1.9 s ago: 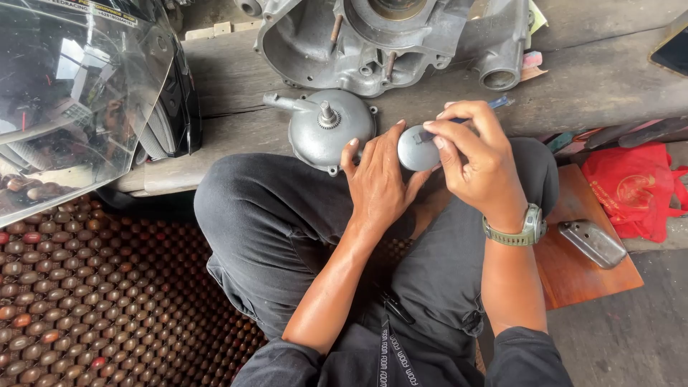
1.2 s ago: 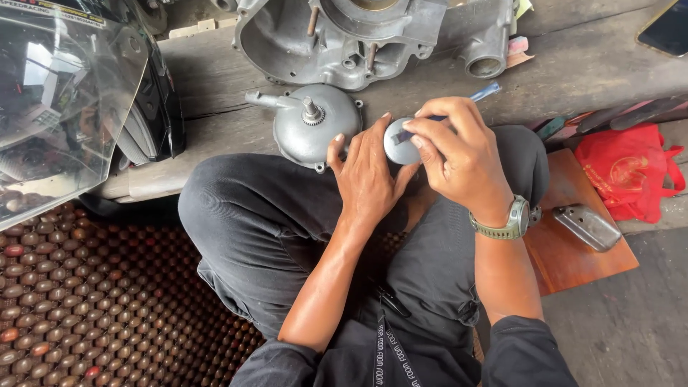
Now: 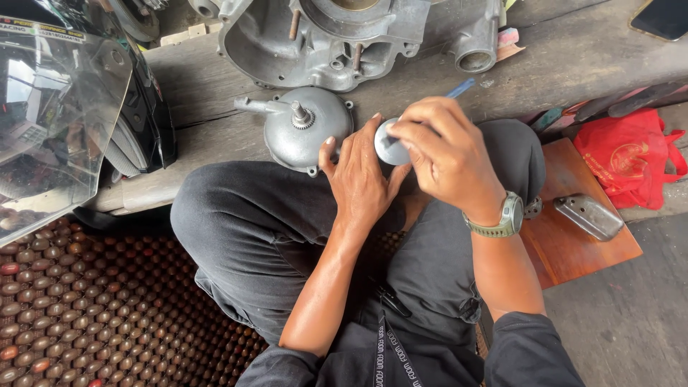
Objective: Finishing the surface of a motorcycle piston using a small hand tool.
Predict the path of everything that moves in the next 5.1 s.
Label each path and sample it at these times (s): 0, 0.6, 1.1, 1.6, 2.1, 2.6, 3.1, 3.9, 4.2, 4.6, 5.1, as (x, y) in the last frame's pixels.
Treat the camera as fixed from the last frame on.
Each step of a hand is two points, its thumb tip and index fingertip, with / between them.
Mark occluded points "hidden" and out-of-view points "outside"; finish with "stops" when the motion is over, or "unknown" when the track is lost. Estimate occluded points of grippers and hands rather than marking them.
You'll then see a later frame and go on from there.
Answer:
thin blue scraper blade: (431, 111) (437, 104) (442, 99) (436, 100) (443, 96) (438, 98) (431, 104) (439, 101) (427, 108) (435, 105) (453, 95)
right hand: (400, 131)/(389, 130) (405, 127)/(393, 124) (404, 124)/(391, 122) (396, 130)/(379, 129) (402, 122)/(389, 120) (392, 128)/(383, 128) (388, 136)/(376, 137) (395, 130)/(384, 126) (382, 142)/(370, 140) (391, 137)/(376, 132) (406, 121)/(394, 114)

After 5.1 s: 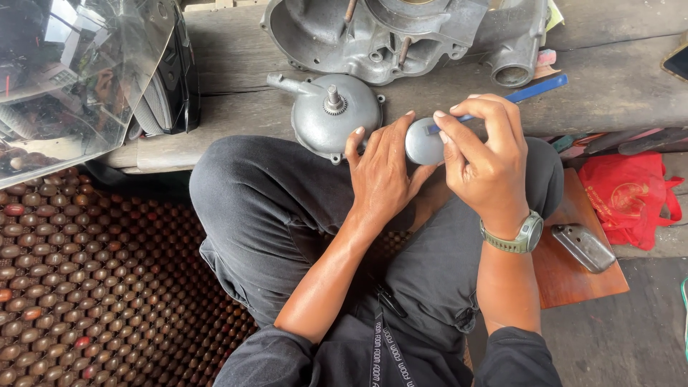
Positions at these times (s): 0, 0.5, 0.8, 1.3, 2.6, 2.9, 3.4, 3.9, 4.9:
thin blue scraper blade: (499, 103) (481, 108) (490, 106) (467, 115) (490, 107) (482, 109) (488, 108) (475, 113) (493, 106)
right hand: (446, 123)/(435, 114) (424, 135)/(414, 131) (434, 128)/(424, 121) (414, 143)/(402, 138) (445, 121)/(427, 114) (428, 128)/(418, 123) (434, 125)/(421, 121) (420, 136)/(403, 132) (437, 122)/(423, 115)

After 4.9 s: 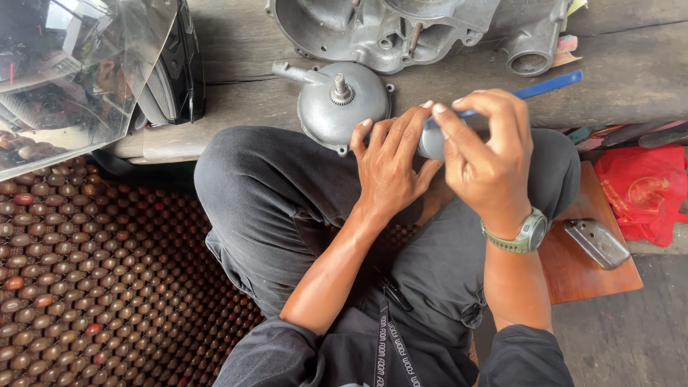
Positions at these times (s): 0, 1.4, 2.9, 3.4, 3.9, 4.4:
right hand: (446, 115)/(432, 107) (452, 114)/(436, 106) (450, 118)/(430, 108) (466, 110)/(448, 100) (452, 123)/(426, 114) (453, 121)/(426, 116)

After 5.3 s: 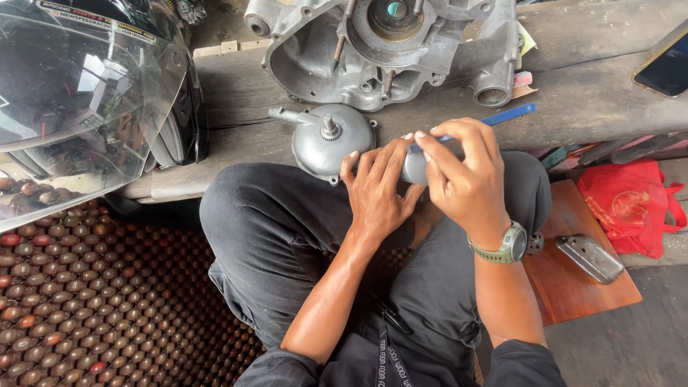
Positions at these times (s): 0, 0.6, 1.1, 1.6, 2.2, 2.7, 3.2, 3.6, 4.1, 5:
thin blue scraper blade: (473, 127) (457, 133) (469, 130) (472, 129) (458, 133) (476, 128) (476, 129) (480, 130) (470, 131) (457, 133)
right hand: (431, 143)/(415, 135) (415, 154)/(394, 149) (425, 144)/(408, 139) (427, 141)/(413, 135) (413, 149)/(397, 146) (431, 139)/(416, 131) (431, 138)/(417, 131) (434, 139)/(421, 130) (422, 144)/(407, 136) (413, 152)/(394, 145)

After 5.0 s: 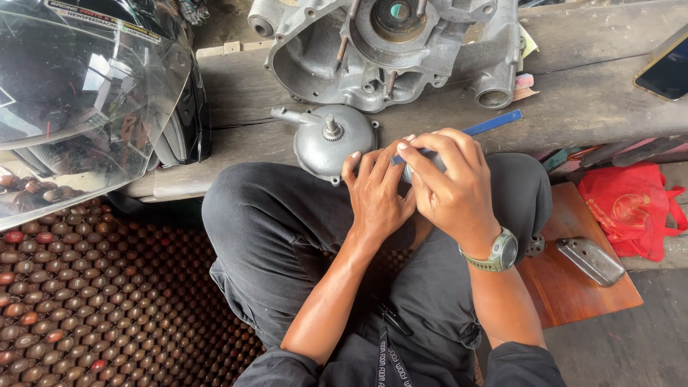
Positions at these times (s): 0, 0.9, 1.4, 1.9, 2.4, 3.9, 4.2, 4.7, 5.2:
grey metal piston: (419, 167) (417, 167) (414, 163) (421, 168) (413, 175) (402, 186) (401, 185) (394, 184) (395, 186)
thin blue scraper blade: (459, 135) (467, 133) (474, 130) (461, 135) (467, 133) (459, 141) (461, 140) (454, 147) (456, 144)
left hand: (425, 171)/(411, 145) (425, 175)/(410, 144) (425, 178)/(403, 137) (425, 181)/(411, 139) (431, 195)/(416, 142) (414, 203)/(412, 151) (407, 199)/(409, 155) (398, 188)/(403, 155) (397, 186)/(401, 160)
right hand: (415, 153)/(397, 146) (424, 147)/(411, 144) (428, 146)/(415, 139) (415, 156)/(402, 153) (428, 150)/(413, 140) (427, 166)/(416, 162) (428, 162)/(417, 158) (419, 171)/(407, 167) (423, 163)/(410, 158)

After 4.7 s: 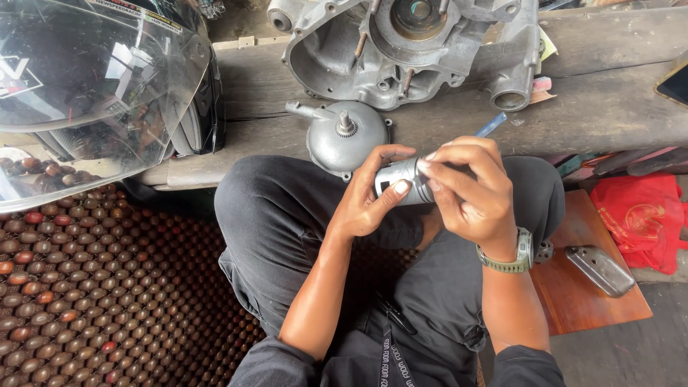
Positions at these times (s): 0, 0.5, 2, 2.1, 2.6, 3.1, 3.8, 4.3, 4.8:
grey metal piston: (403, 182) (404, 184) (391, 166) stops
left hand: (407, 186)/(413, 153) (406, 184)/(411, 158) (389, 167)/(391, 142) (393, 171)/(395, 144) (395, 173)/(399, 146) (391, 169)/(398, 144) (390, 171)/(399, 145) (376, 164)/(392, 141) (383, 167)/(396, 141)

